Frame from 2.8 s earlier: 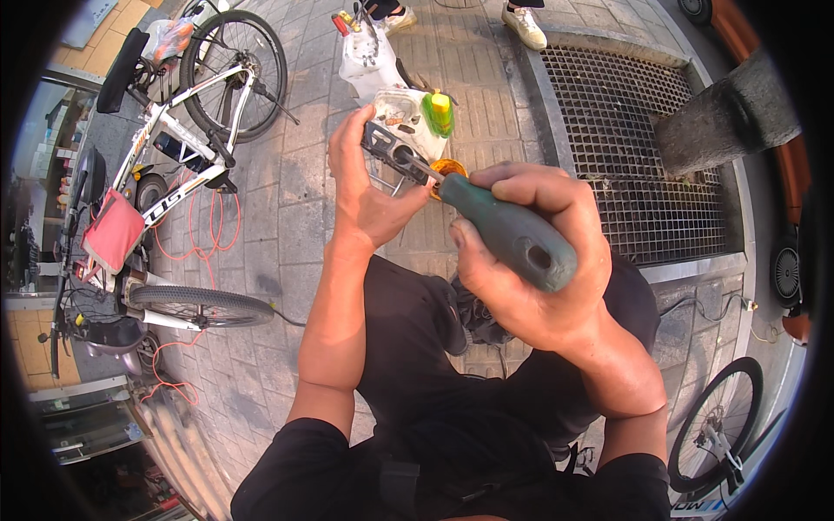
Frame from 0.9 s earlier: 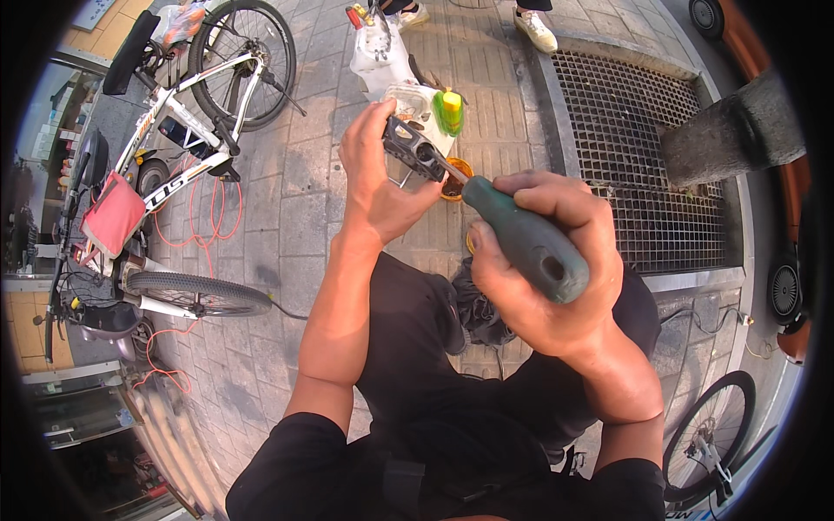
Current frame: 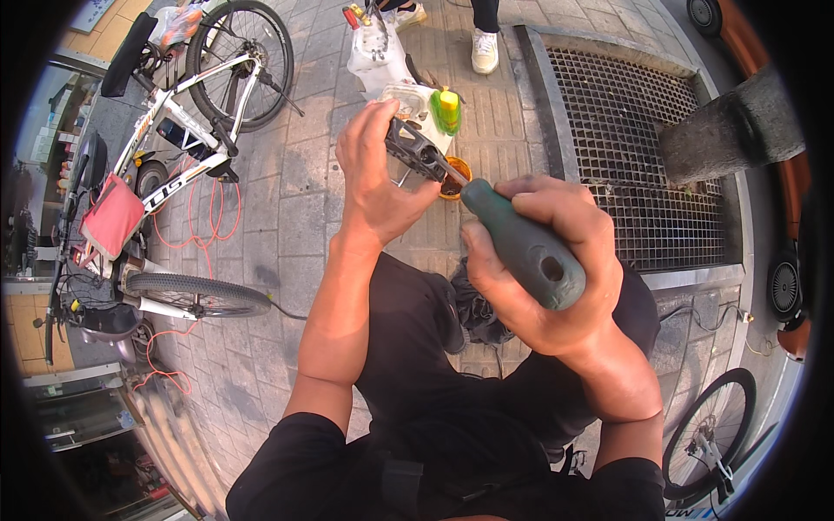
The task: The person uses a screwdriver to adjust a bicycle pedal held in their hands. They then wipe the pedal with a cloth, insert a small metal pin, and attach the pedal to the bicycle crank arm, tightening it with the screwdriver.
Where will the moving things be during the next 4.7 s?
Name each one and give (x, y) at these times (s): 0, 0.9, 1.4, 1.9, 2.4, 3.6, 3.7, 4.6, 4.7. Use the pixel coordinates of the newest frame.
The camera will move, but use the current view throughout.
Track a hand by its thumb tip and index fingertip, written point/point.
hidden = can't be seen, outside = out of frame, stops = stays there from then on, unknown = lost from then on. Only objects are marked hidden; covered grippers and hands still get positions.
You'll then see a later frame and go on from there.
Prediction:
black bicycle pedal: (417, 150) (408, 145) (409, 144) (407, 148) (401, 147) stops
green-handled screwdriver: (507, 228) (518, 220) (512, 233) (499, 239) (495, 254) (491, 244) stops
left hand: (432, 178)/(396, 103) (441, 176)/(387, 97) (447, 177)/(385, 99) (454, 179)/(385, 100) (446, 178)/(381, 99) stops
right hand: (473, 240)/(523, 196) (471, 240)/(545, 185) (456, 256)/(526, 202) (447, 271)/(503, 217) (457, 273)/(505, 235) (451, 267)/(499, 218) stops

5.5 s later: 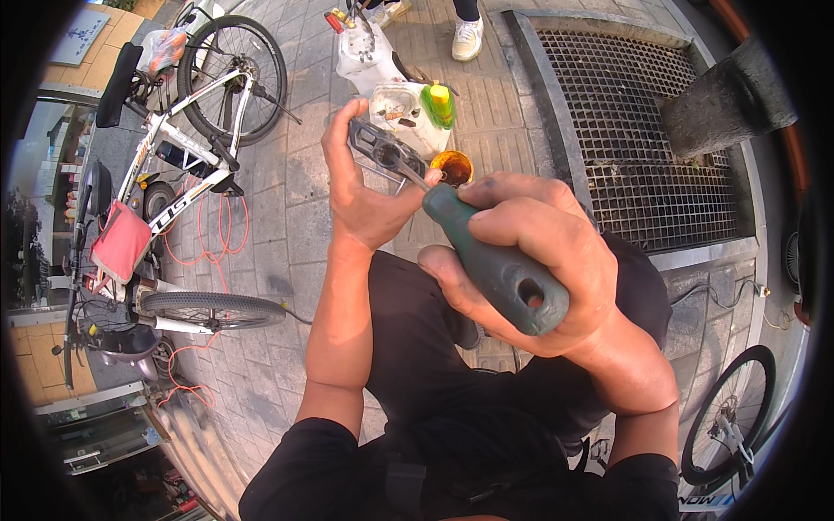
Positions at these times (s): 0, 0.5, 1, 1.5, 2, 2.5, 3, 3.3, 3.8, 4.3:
right hand: (434, 269)/(476, 216) (436, 267)/(476, 213) (439, 263)/(481, 214) (440, 262)/(486, 213) (443, 262)/(485, 211) (442, 263)/(485, 213) (445, 262)/(488, 207) (443, 261)/(485, 208) (449, 263)/(497, 208) (449, 264)/(498, 209)

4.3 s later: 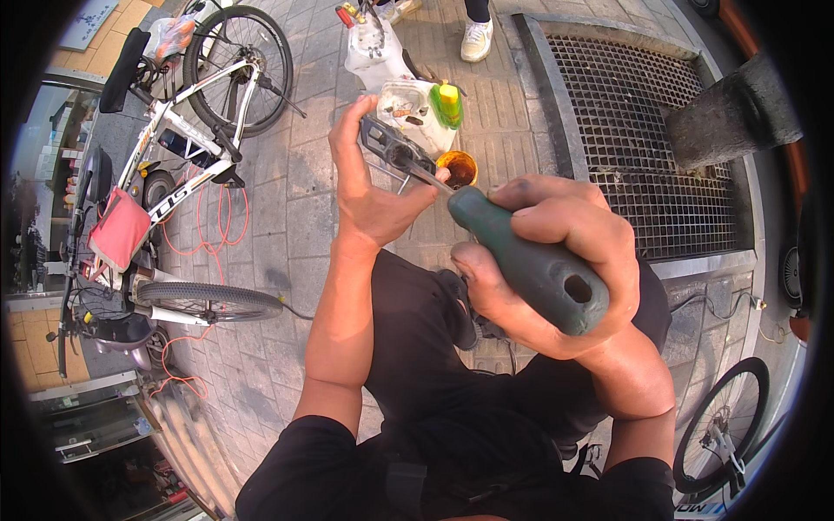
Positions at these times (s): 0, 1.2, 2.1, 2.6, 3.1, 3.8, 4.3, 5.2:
black bicycle pedal: (397, 148) (398, 150) (409, 152) (413, 153) (416, 152) (418, 155) (415, 154) (424, 158)
green-handled screwdriver: (508, 244) (509, 244) (520, 245) (524, 242) (528, 241) (509, 230) (502, 231) (524, 237)
left hand: (446, 174)/(369, 100) (446, 174)/(369, 101) (441, 173)/(383, 101) (441, 173)/(389, 101) (440, 179)/(395, 104) (446, 186)/(397, 103) (440, 185)/(394, 102) (444, 187)/(405, 105)
right hand: (461, 264)/(518, 212) (467, 261)/(519, 214) (480, 258)/(535, 213) (485, 254)/(536, 211) (489, 249)/(540, 205) (475, 243)/(514, 194) (479, 253)/(510, 194) (530, 256)/(526, 194)

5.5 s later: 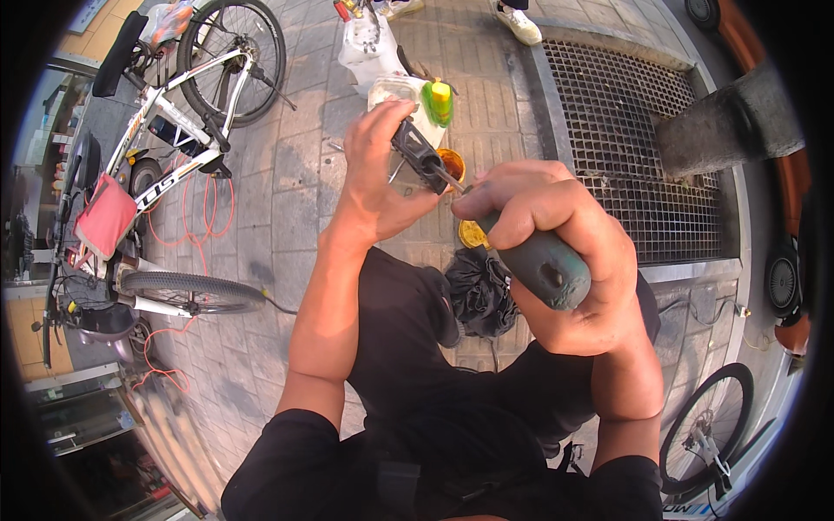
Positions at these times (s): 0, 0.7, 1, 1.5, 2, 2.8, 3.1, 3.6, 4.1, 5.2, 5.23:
black bicycle pedal: (420, 156) (424, 159) (421, 159) (402, 145) (401, 146) (405, 142) (401, 141) (399, 138) (396, 137) hidden hidden
green-handled screwdriver: (521, 250) (519, 292) (526, 298) (518, 293) (522, 284) (514, 262) (510, 263) (514, 249) (512, 218) hidden hidden
left hand: (436, 185)/(410, 103) (436, 188)/(422, 107) (435, 189)/(416, 107) (434, 177)/(384, 94) (432, 173)/(385, 94) (442, 176)/(388, 91) (442, 176)/(383, 92) (431, 173)/(381, 94) (423, 167)/(374, 94) (330, 144)/(253, 126) (330, 142)/(253, 125)
right hand: (532, 268)/(511, 240) (509, 310)/(485, 288) (509, 318)/(491, 294) (528, 374)/(521, 324) (538, 360)/(525, 300) (513, 285)/(542, 268) (500, 299)/(529, 259) (516, 271)/(548, 228) (523, 230)/(531, 190) (512, 330)/(500, 312) (515, 330)/(503, 313)

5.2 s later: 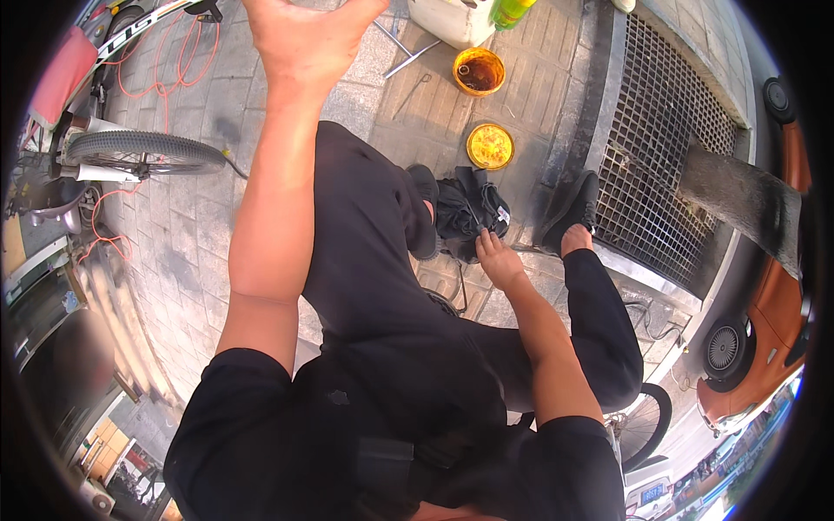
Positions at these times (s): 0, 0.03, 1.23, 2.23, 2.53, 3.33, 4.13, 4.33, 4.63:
black bicycle pedal: hidden hidden outside (227, 58) (192, 55) (218, 52) (291, 8) outside outside
metal-frame stool with woven seat: hidden hidden hidden (435, 277) (435, 272) (420, 289) (381, 242) (386, 203) (335, 180)
left hand: outside outside (524, 41)/outside (272, 42)/(155, 28) (262, 52)/(160, 23) (169, 72)/(179, 49) (329, 13)/outside outside outside
right hand: (486, 260)/(480, 238) (489, 262)/(483, 240) (523, 276)/(525, 283) (459, 231)/(470, 221) (424, 263)/(440, 264) (387, 299)/(403, 306) (373, 227)/(388, 240) (364, 193)/(376, 208) (326, 152)/(336, 175)

